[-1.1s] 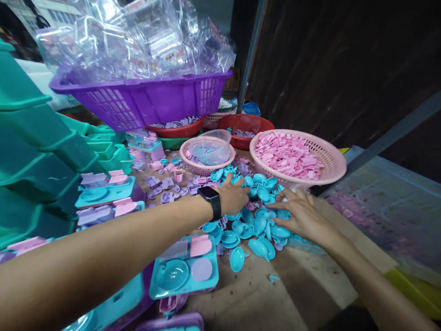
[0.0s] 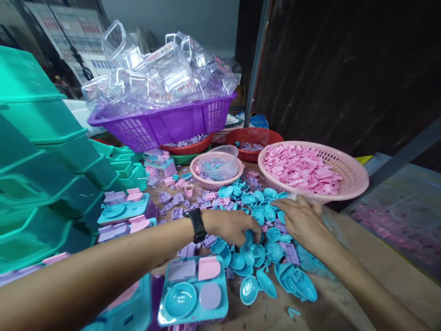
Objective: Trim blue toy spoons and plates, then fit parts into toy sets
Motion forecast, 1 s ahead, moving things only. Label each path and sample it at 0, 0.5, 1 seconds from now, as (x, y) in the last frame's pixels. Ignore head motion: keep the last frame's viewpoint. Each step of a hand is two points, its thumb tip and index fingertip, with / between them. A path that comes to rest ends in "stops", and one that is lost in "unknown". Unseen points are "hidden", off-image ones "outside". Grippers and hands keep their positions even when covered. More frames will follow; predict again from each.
left hand: (238, 238)/(255, 247) (218, 205)/(231, 194) (220, 206)/(236, 194)
right hand: (287, 215)/(267, 207) (282, 214)/(270, 218) (268, 208)/(249, 204)

